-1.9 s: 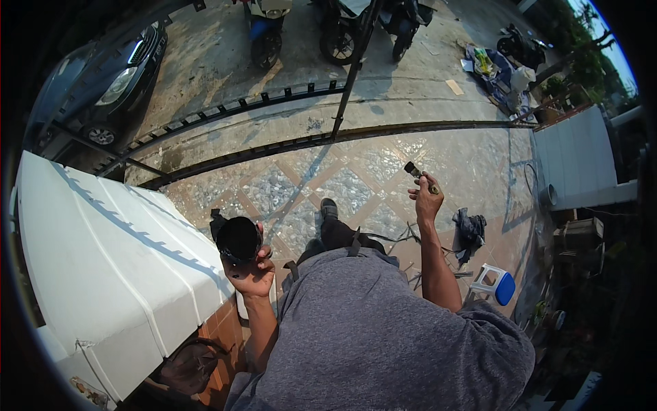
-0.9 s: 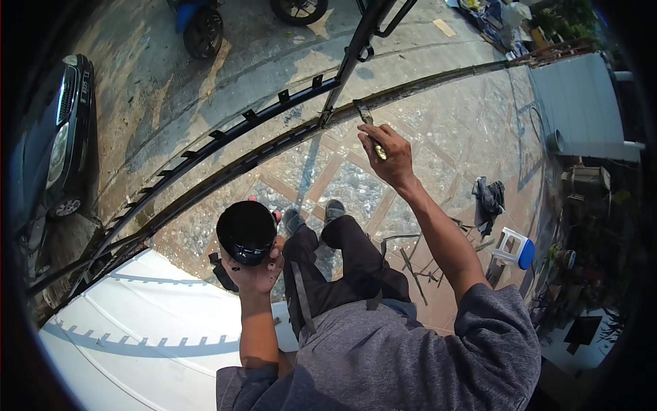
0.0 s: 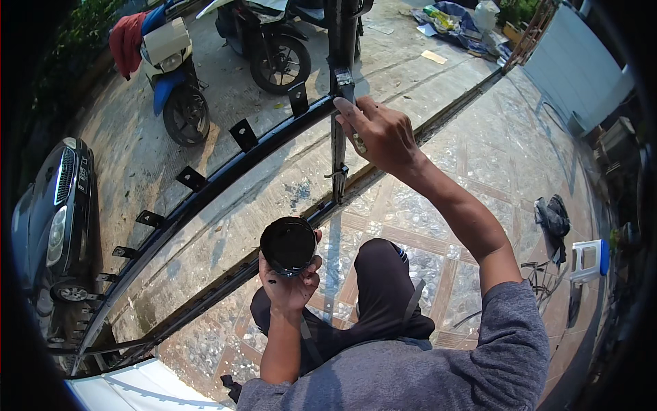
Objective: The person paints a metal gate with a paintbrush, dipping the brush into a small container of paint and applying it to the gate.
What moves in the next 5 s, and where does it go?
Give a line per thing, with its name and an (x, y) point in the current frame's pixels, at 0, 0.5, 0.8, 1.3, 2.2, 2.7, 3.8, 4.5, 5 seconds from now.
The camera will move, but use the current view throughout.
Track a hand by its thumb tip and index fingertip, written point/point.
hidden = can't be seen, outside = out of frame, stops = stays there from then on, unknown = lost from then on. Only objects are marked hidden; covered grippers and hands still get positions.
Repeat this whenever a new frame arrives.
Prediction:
paintbrush with yellow-tipped handle: (349, 107) (424, 117) (382, 149) (403, 131) (392, 53) (378, 46) (369, 99) (352, 62) (358, 83)
small black paint container: (288, 247) (321, 210) (346, 183) (345, 123) (352, 124) (344, 162) (311, 241) (305, 252) (302, 254)
left hand: (264, 244)/(296, 220) (292, 209)/(333, 196) (313, 182)/(353, 173) (315, 127)/(356, 117) (326, 126)/(367, 114) (319, 165)/(355, 150) (286, 244)/(322, 228) (281, 255)/(314, 238) (278, 257)/(311, 240)
right hand: (347, 116)/(338, 95) (415, 121)/(407, 108) (363, 158)/(361, 155) (394, 143)/(383, 126) (376, 57)/(372, 52) (371, 52)/(366, 45) (366, 101)/(356, 82) (352, 78)/(335, 57) (354, 86)/(349, 74)

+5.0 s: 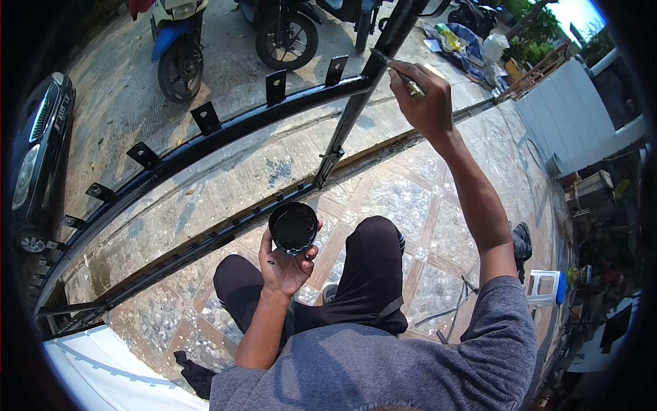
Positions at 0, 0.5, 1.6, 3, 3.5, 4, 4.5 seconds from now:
paintbrush with yellow-tipped handle: (398, 73) (403, 52) hidden (400, 4) (394, 33) (387, 39) (388, 73)
small black paint container: (294, 227) (295, 229) (293, 226) hidden (269, 232) (272, 235) (274, 235)
right hand: (394, 75)/(392, 63) (397, 57)/(400, 37) (506, 26)/(513, 28) (394, 7)/outside (389, 44)/(392, 33) (387, 47)/(388, 36) (384, 84)/(386, 71)

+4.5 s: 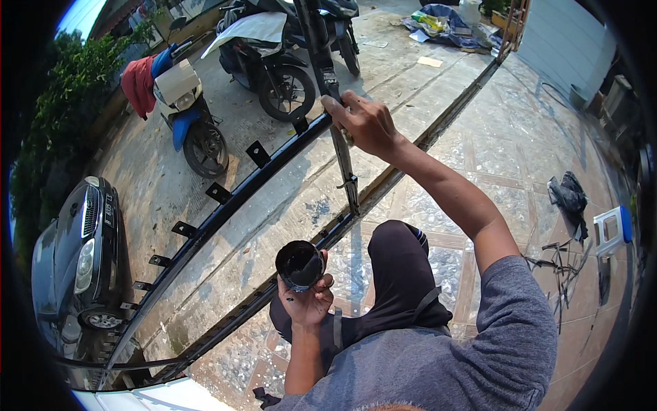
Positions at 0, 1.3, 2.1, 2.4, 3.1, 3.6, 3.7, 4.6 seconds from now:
paintbrush with yellow-tipped handle: (337, 103) (364, 68) (347, 86) (357, 81) (358, 57) (358, 75) (368, 70) hidden
small black paint container: (300, 265) (312, 257) (316, 253) (313, 258) (309, 260) (310, 260) (311, 259) (305, 260)
left hand: (279, 269)/(310, 248) (297, 259)/(326, 238) (303, 256)/(331, 235) (299, 261)/(326, 238) (292, 262)/(322, 239) (294, 261)/(323, 237) (295, 261)/(323, 236) (288, 262)/(317, 238)
right hand: (339, 113)/(332, 103) (372, 63)/(363, 63) (347, 75)/(340, 73) (354, 74)/(352, 72) (351, 61)/(342, 51) (353, 84)/(346, 66) (359, 80)/(351, 61) outside

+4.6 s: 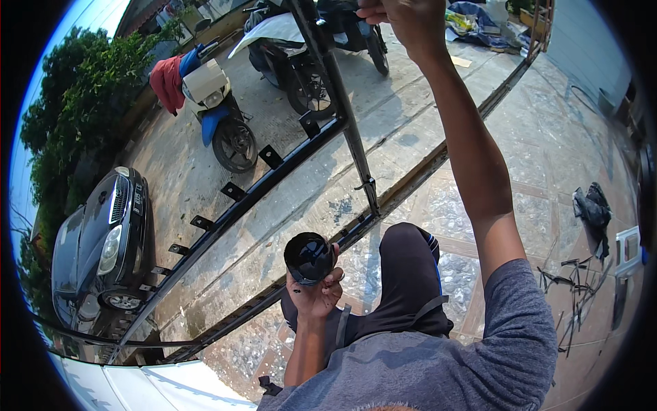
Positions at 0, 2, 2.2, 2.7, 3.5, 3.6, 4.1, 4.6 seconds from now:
paintbrush with yellow-tipped handle: hidden (370, 17) (344, 24) (335, 24) (323, 31) (326, 37) outside (292, 31)
small black paint container: (309, 258) (303, 257) (300, 257) (297, 261) (293, 264) (291, 264) (289, 265) (291, 253)
left hand: (293, 259)/(322, 238) (286, 261)/(314, 237) (286, 261)/(312, 237) (283, 265)/(309, 240) (278, 267)/(303, 242) (275, 269)/(301, 243) (272, 270)/(299, 246) (271, 260)/(300, 240)
right hand: outside (362, 1)/outside (334, 9)/(332, 7) (325, 14)/(324, 8) (322, 34)/(311, 21) (321, 43)/(311, 28) outside (293, 38)/(284, 27)

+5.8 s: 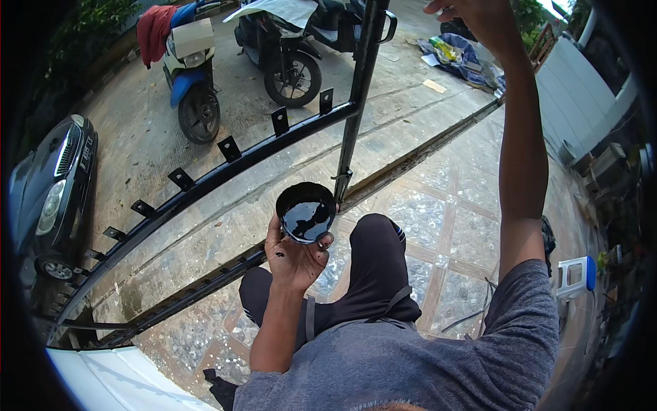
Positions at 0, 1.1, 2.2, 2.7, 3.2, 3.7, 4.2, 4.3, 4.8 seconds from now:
paintbrush with yellow-tipped handle: hidden (384, 127) (366, 130) (393, 130) (410, 181) (410, 177) (386, 167) (379, 163) (337, 174)
small black paint container: (306, 213) (312, 236) (306, 233) (300, 240) (294, 245) (294, 256) (278, 274) (268, 277) (242, 285)
left hand: (274, 216)/(319, 201) (299, 239)/(326, 219) (296, 237)/(319, 216) (285, 243)/(314, 220) (281, 249)/(307, 225) (273, 258)/(303, 235) (250, 276)/(283, 256) (245, 283)/(274, 260) (223, 293)/(245, 266)
right hand: (445, 27)/(444, 8) (385, 122)/(381, 122) (366, 129)/(362, 126) (389, 129)/(390, 123) (412, 178)/(408, 176) (414, 175)/(411, 172) (390, 162)/(384, 157) (387, 161)/(381, 155) (351, 168)/(341, 161)

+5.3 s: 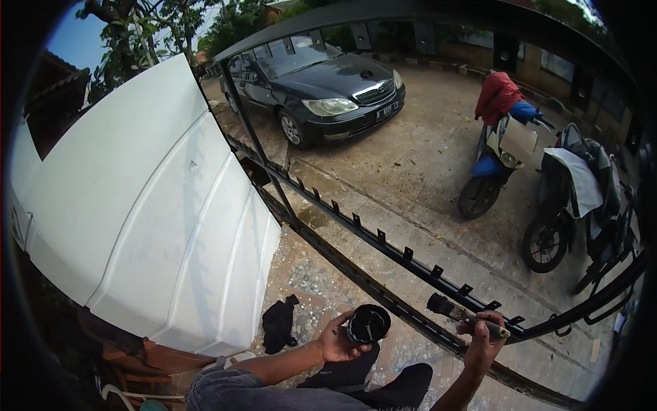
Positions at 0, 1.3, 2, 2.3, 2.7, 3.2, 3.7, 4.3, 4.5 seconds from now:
paintbrush with yellow-tipped handle: (468, 317) hidden (353, 3) outside outside hidden hidden hidden hidden
small black paint container: (368, 325) (310, 267) (197, 236) (192, 238) (205, 237) (250, 282) (356, 379) (498, 371) (511, 389)
left hand: (351, 309)/(381, 316) (273, 245)/(324, 261) (181, 233)/(212, 229) (178, 237)/(206, 233) (189, 232)/(220, 232) (225, 269)/(277, 287) (312, 365)/(398, 378) (471, 379)/(524, 352) (492, 401)/(535, 362)

